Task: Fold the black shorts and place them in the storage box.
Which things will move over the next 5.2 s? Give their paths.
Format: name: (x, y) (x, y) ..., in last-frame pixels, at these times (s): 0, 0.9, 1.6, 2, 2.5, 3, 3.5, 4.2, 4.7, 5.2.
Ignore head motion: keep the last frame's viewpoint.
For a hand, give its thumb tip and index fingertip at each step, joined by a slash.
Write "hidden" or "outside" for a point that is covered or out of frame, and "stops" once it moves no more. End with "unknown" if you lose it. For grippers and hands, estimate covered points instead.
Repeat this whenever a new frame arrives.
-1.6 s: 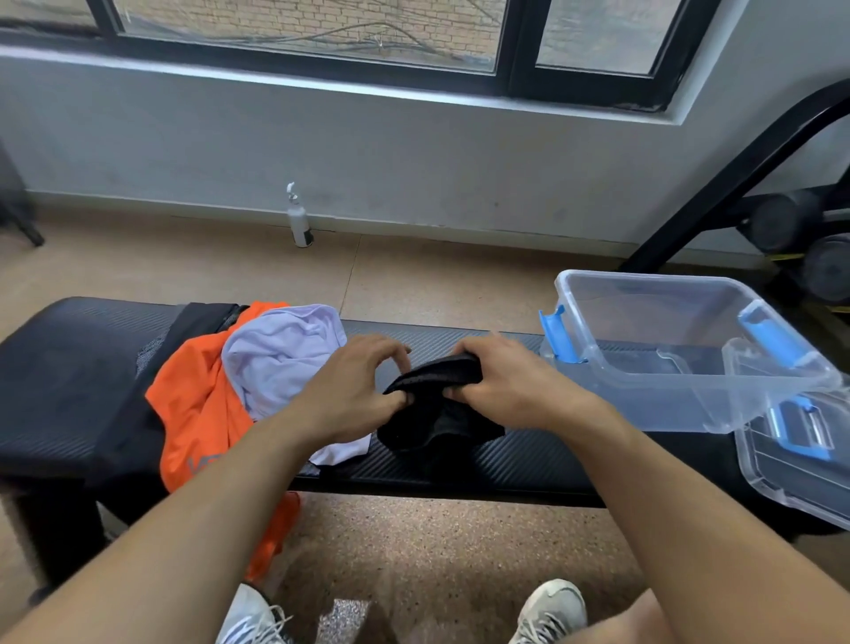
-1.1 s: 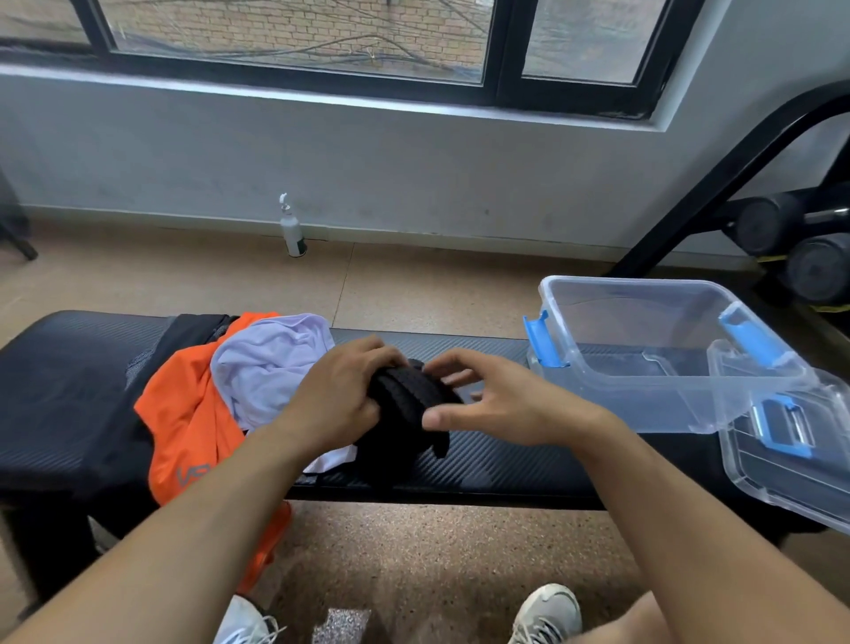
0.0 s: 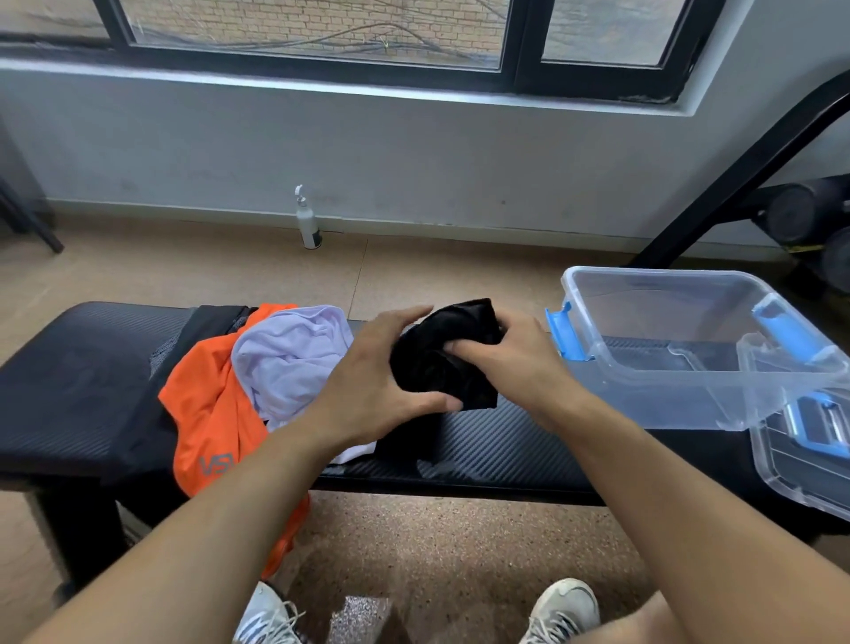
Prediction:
black shorts: (442, 352) (423, 396) (418, 423) (431, 417) (437, 385) (420, 382) (450, 367) (488, 347) (621, 336) (599, 364)
left hand: (457, 401)/(430, 311) (389, 362)/(395, 332) (367, 382)/(388, 374) (411, 423)/(408, 372) (423, 385)/(407, 388) (409, 357)/(404, 360) (415, 319)/(422, 309) (502, 320)/(474, 278) (633, 349)/(593, 278) (631, 363)/(585, 287)
right hand: (446, 344)/(445, 328) (451, 346)/(447, 327) (441, 413)/(453, 356) (460, 412)/(468, 389) (473, 357)/(462, 339) (428, 372)/(428, 345) (472, 362)/(464, 325) (508, 299)/(511, 286) (645, 311)/(646, 300) (610, 344)/(611, 344)

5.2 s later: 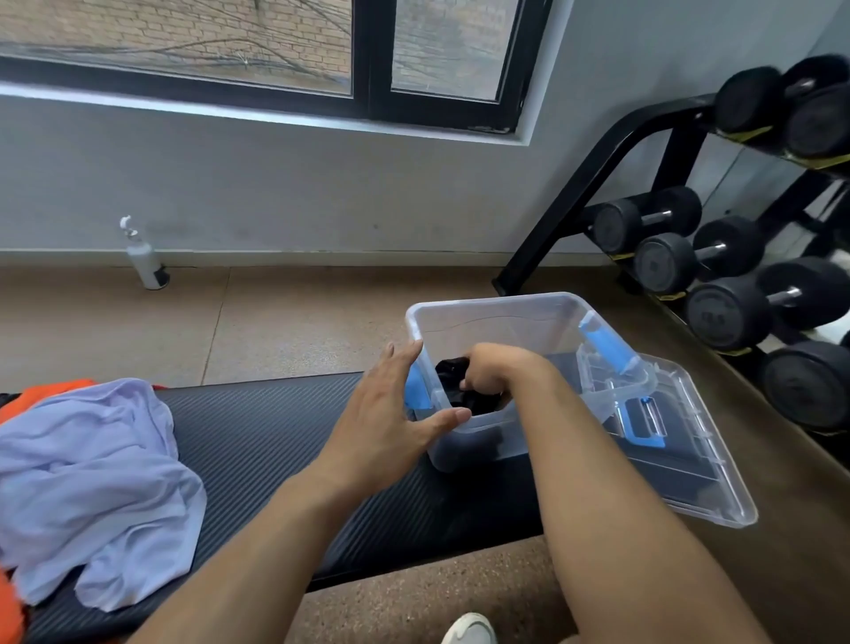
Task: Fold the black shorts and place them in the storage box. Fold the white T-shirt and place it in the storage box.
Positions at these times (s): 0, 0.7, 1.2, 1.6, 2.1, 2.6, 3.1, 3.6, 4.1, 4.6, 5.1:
black shorts: (462, 392) (460, 391) (485, 391) stops
white T-shirt: (100, 487) (100, 487) (100, 487) (111, 480) (118, 502) (210, 455) (229, 498) (226, 534) (215, 557) (183, 324) (234, 477)
left hand: (466, 409)/(420, 329) (452, 422)/(409, 331) (266, 406)/(243, 351) (89, 465)/(61, 417) (92, 450)/(115, 415) (156, 450)/(129, 434) (166, 504)/(150, 497) (124, 481)/(159, 442) (121, 509)/(85, 518) (108, 386)/(88, 346) (103, 462)/(125, 466)
right hand: (462, 377)/(466, 374) (474, 404)/(477, 379) (276, 338)/(263, 308) (147, 536)/(149, 449) (167, 507)/(170, 489) (245, 470)/(254, 459) (246, 467)/(263, 383) (227, 498)/(236, 430) (253, 487)/(257, 475) (265, 342)/(246, 305) outside/(194, 602)

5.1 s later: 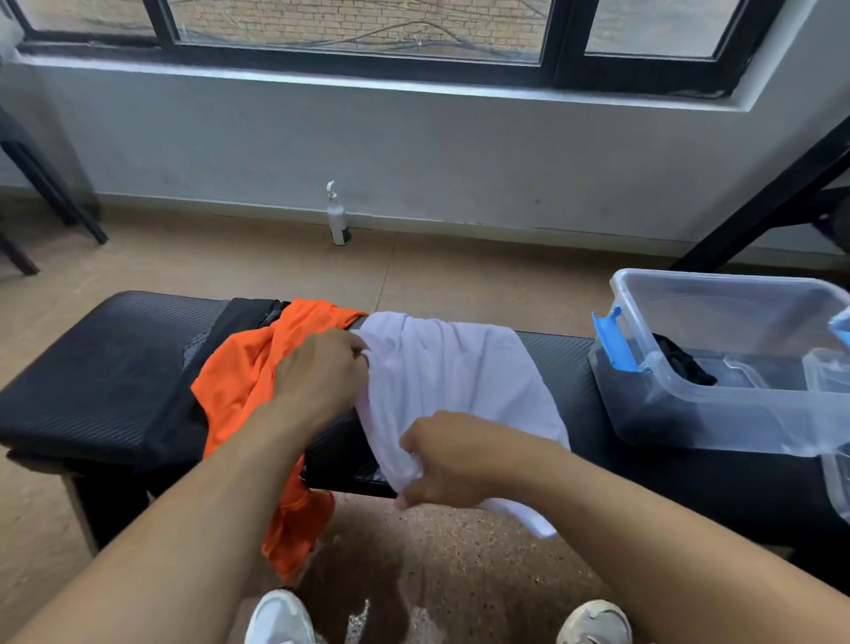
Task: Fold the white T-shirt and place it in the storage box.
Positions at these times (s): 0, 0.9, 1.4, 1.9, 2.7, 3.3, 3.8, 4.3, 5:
white T-shirt: (452, 392) (427, 414) (411, 420) (423, 418) (429, 423) (403, 431) (410, 431) (410, 442) (397, 446)
left hand: (356, 357)/(367, 365) (344, 346)/(333, 311) (372, 423)/(360, 370) (329, 379)/(339, 343) (343, 395)/(308, 391) (398, 336)/(403, 333) (388, 367)/(391, 312) (433, 388)/(421, 311) (395, 355)/(385, 284)
right hand: (396, 503)/(426, 476) (464, 415)/(473, 410) (461, 375)/(458, 366) (439, 469)/(450, 479) (499, 429)/(546, 371) (433, 379)/(425, 352) (427, 366)/(430, 359) (416, 376)/(426, 361) (403, 408)/(417, 363)

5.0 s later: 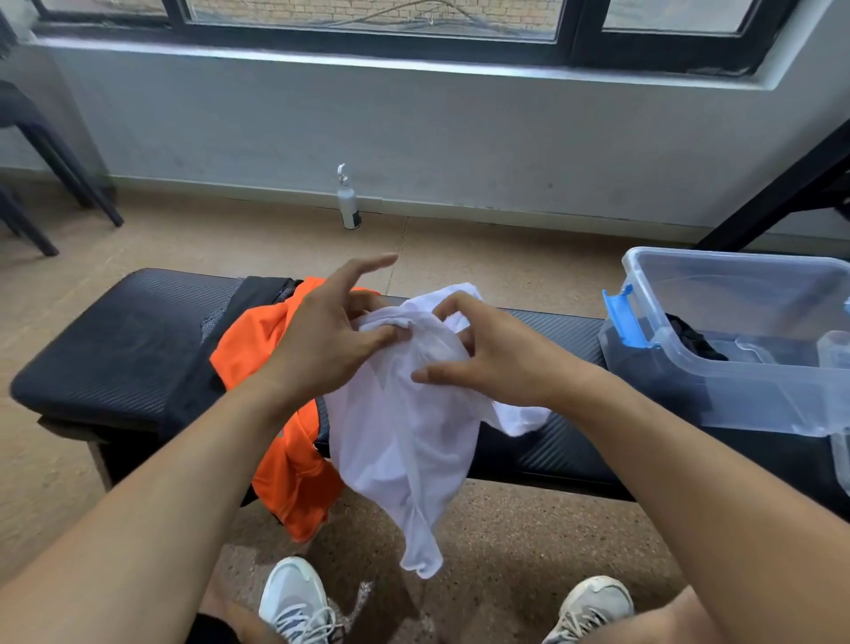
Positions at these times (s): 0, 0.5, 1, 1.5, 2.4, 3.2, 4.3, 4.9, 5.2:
white T-shirt: (409, 412) (423, 408) (437, 366) (460, 360) (413, 312) (529, 417) (466, 330) (462, 382) (464, 386)
left hand: (407, 327)/(398, 257) (409, 350)/(415, 295) (422, 357)/(419, 309) (413, 456)/(424, 418) (272, 199)/(295, 228) (156, 138)/(188, 164) (316, 223)/(359, 222) (362, 450)/(360, 436) (387, 368)/(366, 336)
right hand: (415, 377)/(429, 335) (439, 367)/(435, 337) (464, 267)/(475, 271) (550, 253)/(545, 255) (524, 237)/(512, 232) (721, 192)/(641, 142) (565, 226)/(544, 227) (577, 379)/(563, 374) (552, 380)/(539, 375)

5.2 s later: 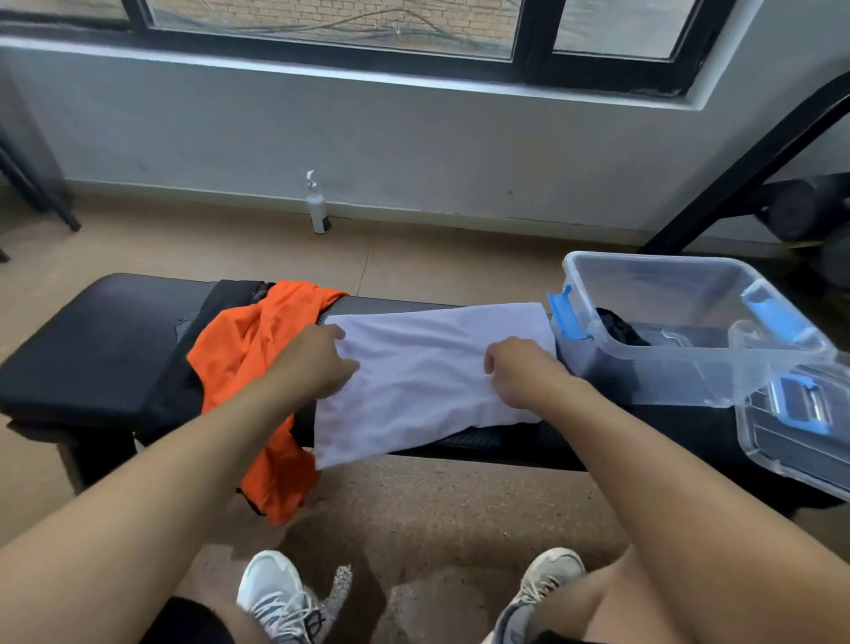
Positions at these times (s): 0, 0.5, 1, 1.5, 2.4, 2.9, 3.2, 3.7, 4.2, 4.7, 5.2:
white T-shirt: (428, 376) (421, 372) (417, 369) (432, 356) (442, 475) (425, 399) (425, 398) (423, 385) (423, 389) (416, 385) (424, 374)
left hand: (357, 362)/(337, 334) (339, 307)/(329, 280) (330, 316)/(313, 289) (391, 434)/(413, 394) (329, 372)/(364, 368) (348, 336)/(343, 305) (352, 347)/(342, 327) (323, 303)/(324, 302) (318, 362)/(308, 351) (330, 352)/(321, 335) (336, 396)/(346, 390)
right hand: (504, 367)/(494, 364) (473, 409)/(470, 360) (513, 329)/(496, 337) (506, 386)/(491, 360) (531, 395)/(489, 395) (505, 351)/(476, 323) (506, 371)/(497, 354) (492, 321)/(492, 330) (488, 356)/(508, 327) (478, 378)/(513, 352) (522, 354)/(517, 352)

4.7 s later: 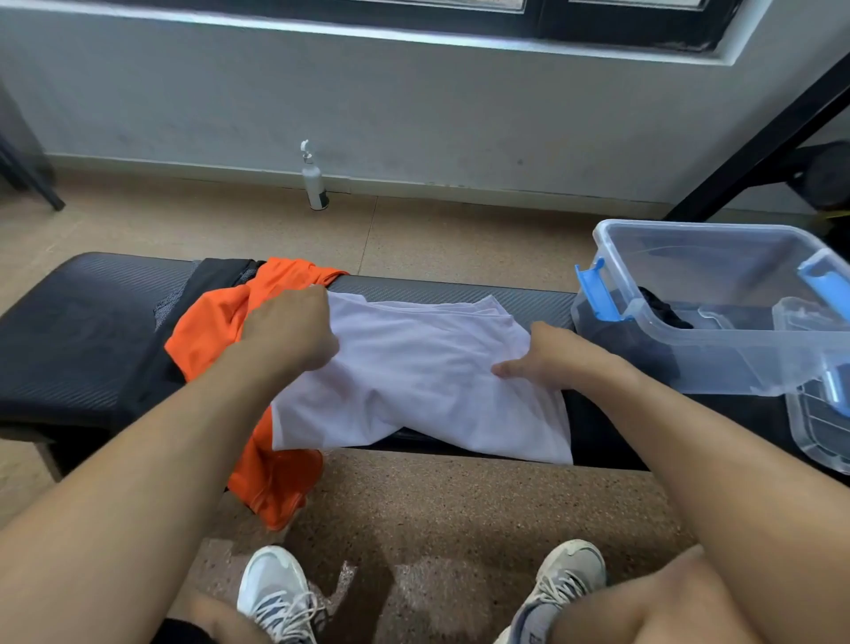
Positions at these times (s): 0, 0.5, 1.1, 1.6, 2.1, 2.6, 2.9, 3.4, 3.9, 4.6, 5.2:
white T-shirt: (425, 374) (434, 361) (427, 372) (415, 369) (441, 356) (396, 382) (388, 392) (396, 393) (403, 386) (396, 367) (432, 376)
left hand: (327, 338)/(316, 319) (335, 388)/(346, 381) (321, 329)/(311, 309) (284, 312)/(284, 295) (425, 361)/(391, 314) (353, 291)/(342, 273) (317, 310)/(304, 285) (367, 344)/(353, 337) (383, 352)/(358, 347) (389, 311)/(379, 315) (398, 372)/(412, 352)
right hand: (495, 366)/(532, 336) (544, 338)/(537, 335) (506, 333)/(526, 345) (503, 331)/(525, 338) (517, 276)/(524, 308) (388, 291)/(396, 321) (375, 317)/(380, 278) (372, 362)/(392, 305) (420, 346)/(436, 303) (418, 411)/(391, 375) (450, 420)/(463, 378)

